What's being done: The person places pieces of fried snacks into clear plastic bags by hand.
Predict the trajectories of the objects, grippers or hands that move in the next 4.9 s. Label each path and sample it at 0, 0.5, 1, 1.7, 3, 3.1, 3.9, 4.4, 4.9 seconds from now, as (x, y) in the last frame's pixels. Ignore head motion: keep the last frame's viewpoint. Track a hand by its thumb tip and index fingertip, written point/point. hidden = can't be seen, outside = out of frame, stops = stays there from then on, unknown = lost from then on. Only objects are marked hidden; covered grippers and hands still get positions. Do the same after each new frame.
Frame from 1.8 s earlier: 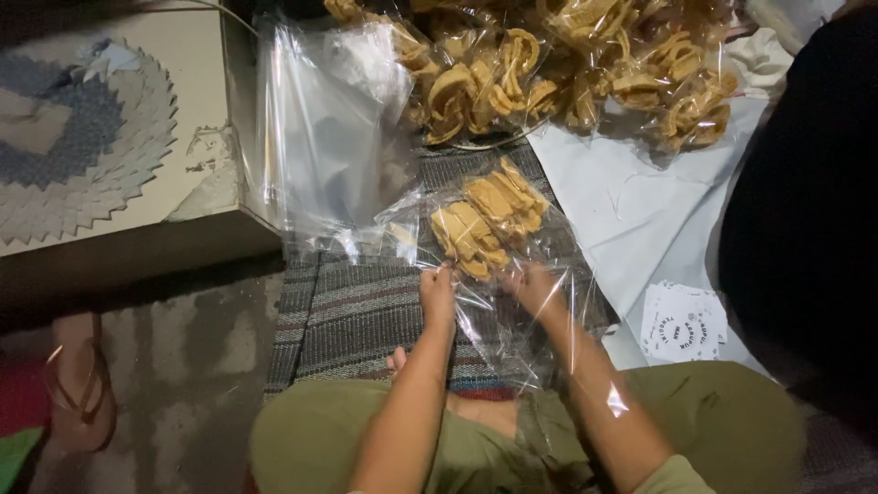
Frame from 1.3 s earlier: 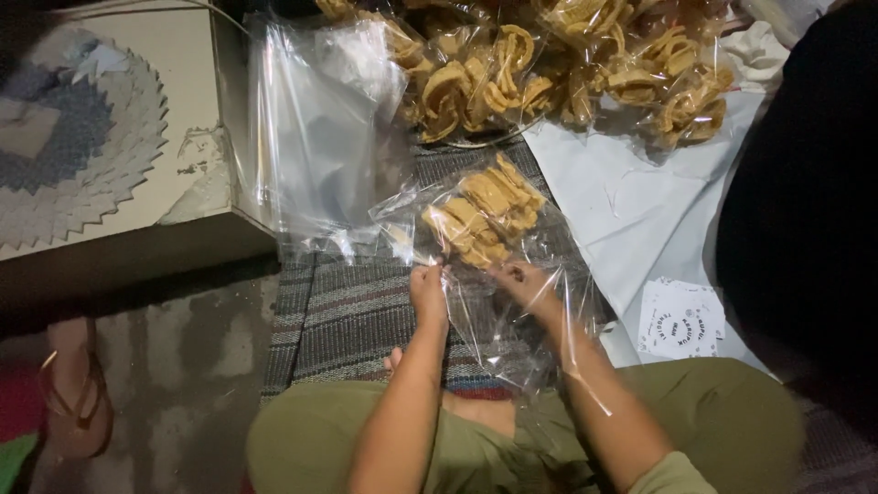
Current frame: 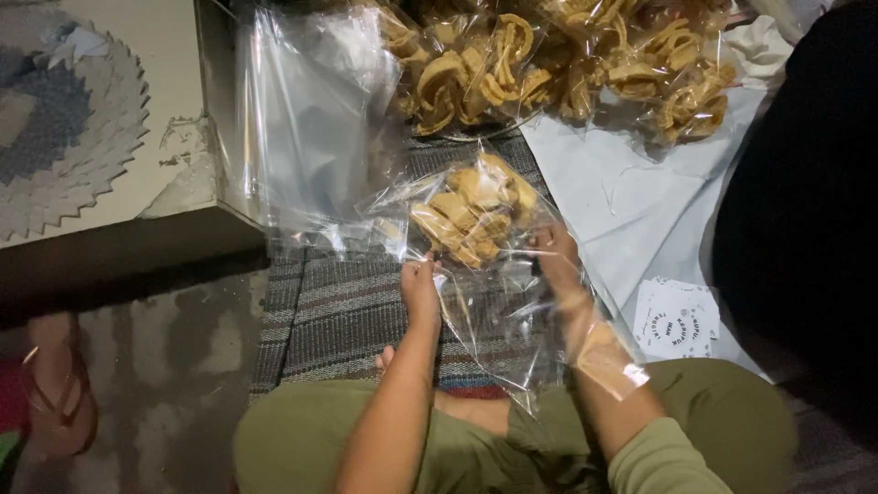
small packet of long fried snacks: (510, 55) (510, 55) (510, 55) (510, 55) (510, 55) (510, 55) (510, 55) (512, 49) (488, 119)
left hand: (431, 266)/(429, 271) (438, 263)/(435, 270) (441, 258)/(434, 265) (449, 255)/(442, 266) (440, 265)/(432, 273) (439, 265)/(433, 273) (411, 293)/(408, 282) (442, 274)/(440, 268) (430, 267)/(452, 252)
right hand: (527, 227)/(523, 235) (515, 245)/(522, 248) (468, 267)/(468, 269) (458, 265)/(435, 244) (483, 279)/(455, 265) (496, 293)/(470, 275) (675, 239)/(653, 217) (510, 139)/(505, 118) (527, 209)/(513, 170)

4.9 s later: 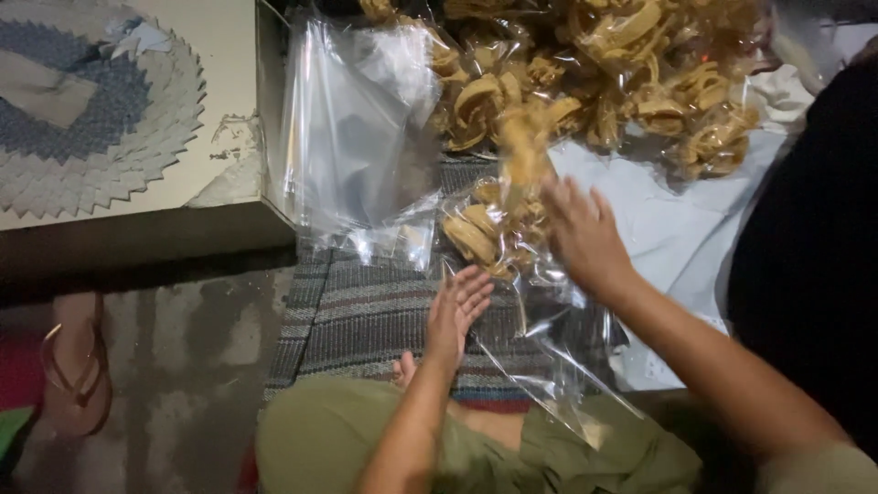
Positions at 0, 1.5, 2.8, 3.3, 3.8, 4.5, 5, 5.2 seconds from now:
small packet of long fried snacks: (524, 144) (629, 406) (625, 408) (537, 320) (520, 299) (492, 295) (484, 294) (483, 296)
left hand: (452, 281)/(473, 268) (499, 387)/(498, 352) (625, 390)/(651, 365) (638, 399)/(654, 379) (499, 311)/(485, 289) (463, 297)/(465, 297) stops
right hand: (551, 232)/(541, 193) (663, 447)/(668, 414) (638, 438)/(639, 400) (569, 361)/(577, 332) (545, 338)/(552, 307) (505, 331)/(501, 302) (499, 289)/(507, 265) (485, 293)/(500, 259)

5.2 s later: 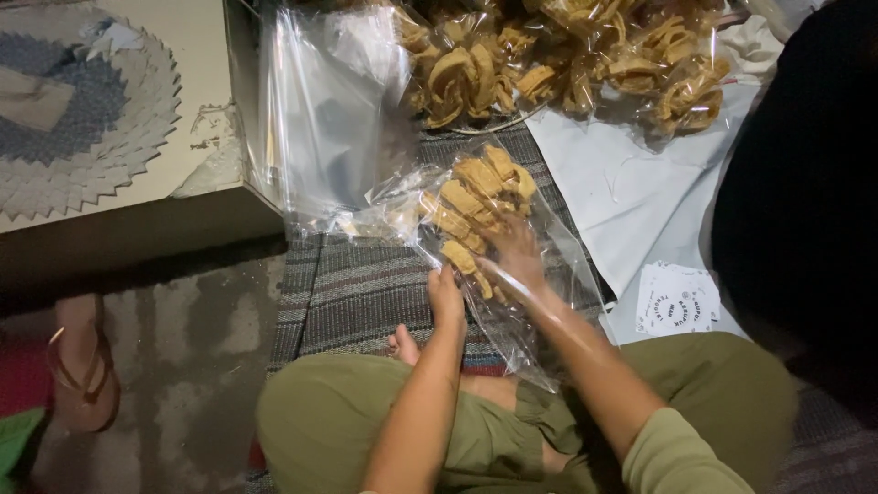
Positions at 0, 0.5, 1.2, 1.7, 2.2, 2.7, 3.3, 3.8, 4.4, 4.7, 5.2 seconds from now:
large clear bag of snack packets: (497, 242) (505, 244) (497, 237) (496, 242) (494, 240) (495, 243) (495, 243) (497, 224) stops
small packet of long fried snacks: (469, 263) (482, 271) (469, 245) (465, 247) (468, 243) stops
left hand: (451, 265)/(452, 273) (453, 266)/(455, 276) (445, 268)/(448, 274) (446, 273)/(451, 277) (442, 270)/(446, 274) (442, 271)/(440, 272) (446, 257)/(440, 251) (459, 249)/(456, 244) (467, 248)/(467, 242) stops
right hand: (470, 260)/(482, 226) (494, 280)/(507, 233) (474, 282)/(477, 272) (467, 285)/(473, 263) (508, 246)/(513, 221) (496, 271)/(515, 235) (617, 290)/(586, 288) (516, 108)/(514, 102) (525, 110)/(518, 101) (501, 77)/(494, 50) (486, 89)/(485, 75)

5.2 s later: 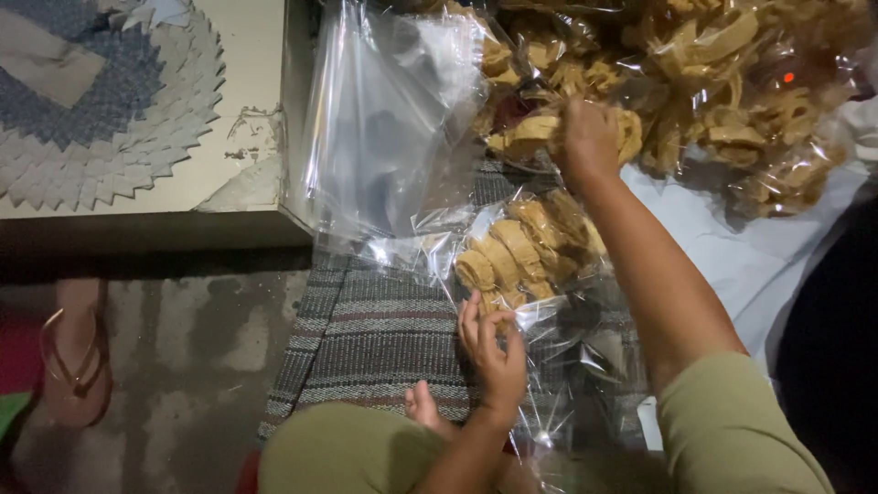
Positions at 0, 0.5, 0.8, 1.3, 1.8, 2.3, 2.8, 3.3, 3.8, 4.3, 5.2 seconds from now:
large clear bag of snack packets: (549, 298) (548, 324) (548, 324) (548, 324) (548, 324) (548, 324) (548, 324) (548, 322) (547, 322) (548, 326) (544, 319)
small packet of curled fried snacks: (532, 134) (582, 279) (587, 407) (585, 493) outside outside outside (628, 458) (615, 446) (594, 421) (541, 380)
left hand: (511, 326)/(514, 319) (507, 353)/(487, 304) (532, 425)/(537, 387) outside/(511, 435) outside outside (568, 488)/(604, 480) (592, 469)/(588, 440) (557, 431)/(553, 426) (568, 443)/(559, 436) (588, 464)/(595, 456)
right hand: (564, 136)/(566, 121) (668, 312)/(686, 280) (671, 441)/(685, 401) outside/(643, 493) outside outside outside (653, 483)/(632, 429) (651, 467)/(644, 444) (633, 434)/(628, 420) (538, 431)/(538, 387)

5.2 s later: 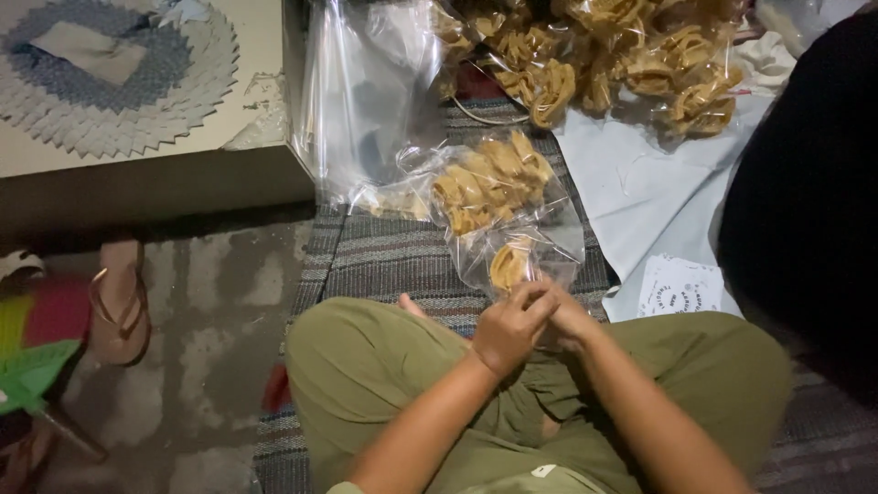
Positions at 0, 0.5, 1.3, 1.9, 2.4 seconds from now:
large clear bag of snack packets: (508, 215) (509, 213) (525, 222) (517, 221) (516, 221)
small packet of curled fried snacks: (512, 266) (503, 239) (513, 266) (498, 272) (494, 260)
left hand: (551, 311)/(555, 302) (532, 289)/(521, 271) (470, 215)/(443, 215) (469, 241)/(469, 244) (459, 241)/(459, 246)
right hand: (509, 293)/(510, 272) (507, 258)/(515, 244) (512, 286)/(523, 251) (489, 266)/(488, 245) (480, 258)/(481, 230)

